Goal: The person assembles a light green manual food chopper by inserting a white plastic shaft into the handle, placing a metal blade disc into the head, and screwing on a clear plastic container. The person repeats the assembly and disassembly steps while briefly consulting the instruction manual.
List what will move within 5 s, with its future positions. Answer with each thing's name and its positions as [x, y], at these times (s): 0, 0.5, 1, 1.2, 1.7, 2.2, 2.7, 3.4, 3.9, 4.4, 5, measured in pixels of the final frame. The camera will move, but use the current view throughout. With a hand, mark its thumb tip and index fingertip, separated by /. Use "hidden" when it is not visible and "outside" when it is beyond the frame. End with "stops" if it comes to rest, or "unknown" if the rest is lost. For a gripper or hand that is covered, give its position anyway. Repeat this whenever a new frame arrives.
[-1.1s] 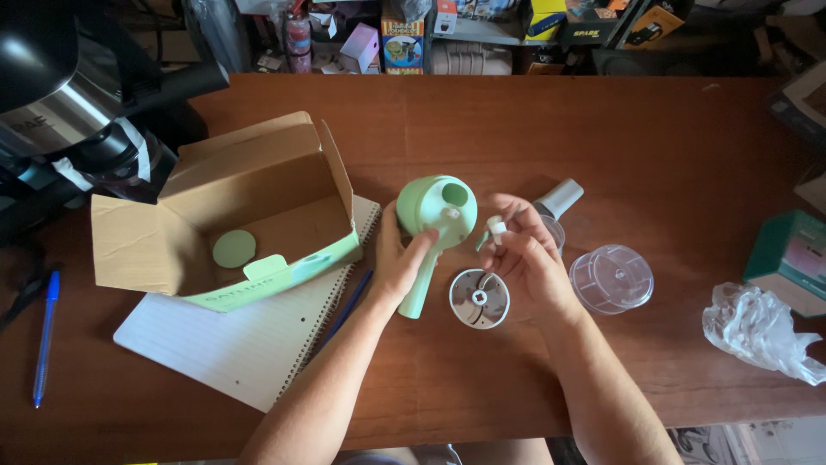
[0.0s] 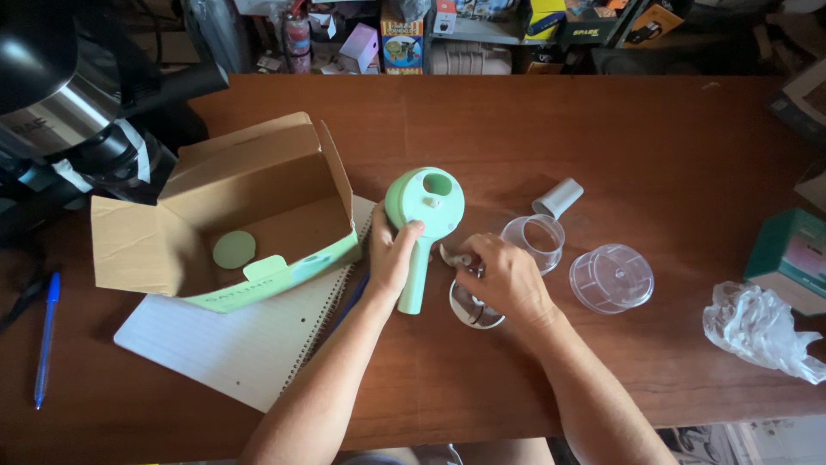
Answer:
light green chopper body: [422, 222] [422, 223] [422, 220] [423, 220] [425, 222] [441, 233] [437, 235] stops
round metal blade disc: [476, 302] [476, 302] [476, 302] [477, 295] [471, 310] [487, 232] [481, 232] [477, 229] [475, 227] stops
left hand: [420, 220]/[403, 198] [421, 220]/[401, 198] [420, 219]/[404, 196] [422, 221]/[404, 197] [425, 224]/[407, 197] [450, 241]/[429, 201] [435, 236]/[428, 205] [434, 240]/[430, 206] [438, 241]/[424, 200] [440, 242]/[423, 199] [446, 246]/[424, 201]
right hand: [455, 272]/[463, 254] [461, 266]/[464, 247] [470, 330]/[482, 268] [475, 334]/[495, 276] [484, 355]/[491, 289] [467, 272]/[506, 194] [462, 271]/[503, 198] [460, 274]/[502, 197] [462, 268]/[503, 202] [461, 267]/[504, 208] [453, 275]/[499, 203]

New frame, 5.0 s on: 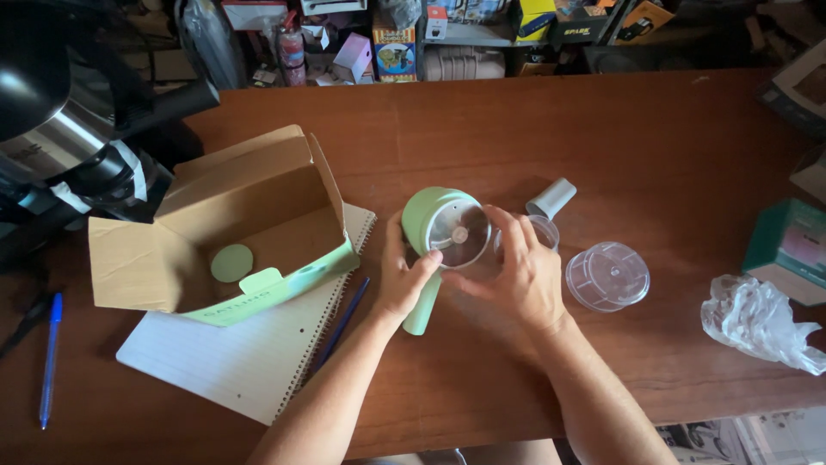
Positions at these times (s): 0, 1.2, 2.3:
light green chopper body: [426, 240] [416, 236] [416, 226]
round metal blade disc: [460, 234] [432, 211] [446, 219]
clear plastic open-ended cup: [545, 232] [517, 227] [461, 222]
left hand: [438, 251]/[415, 208] [412, 227]/[407, 203] [417, 231]/[397, 195]
right hand: [445, 280]/[487, 207] [506, 247]/[534, 198] [468, 262]/[483, 210]

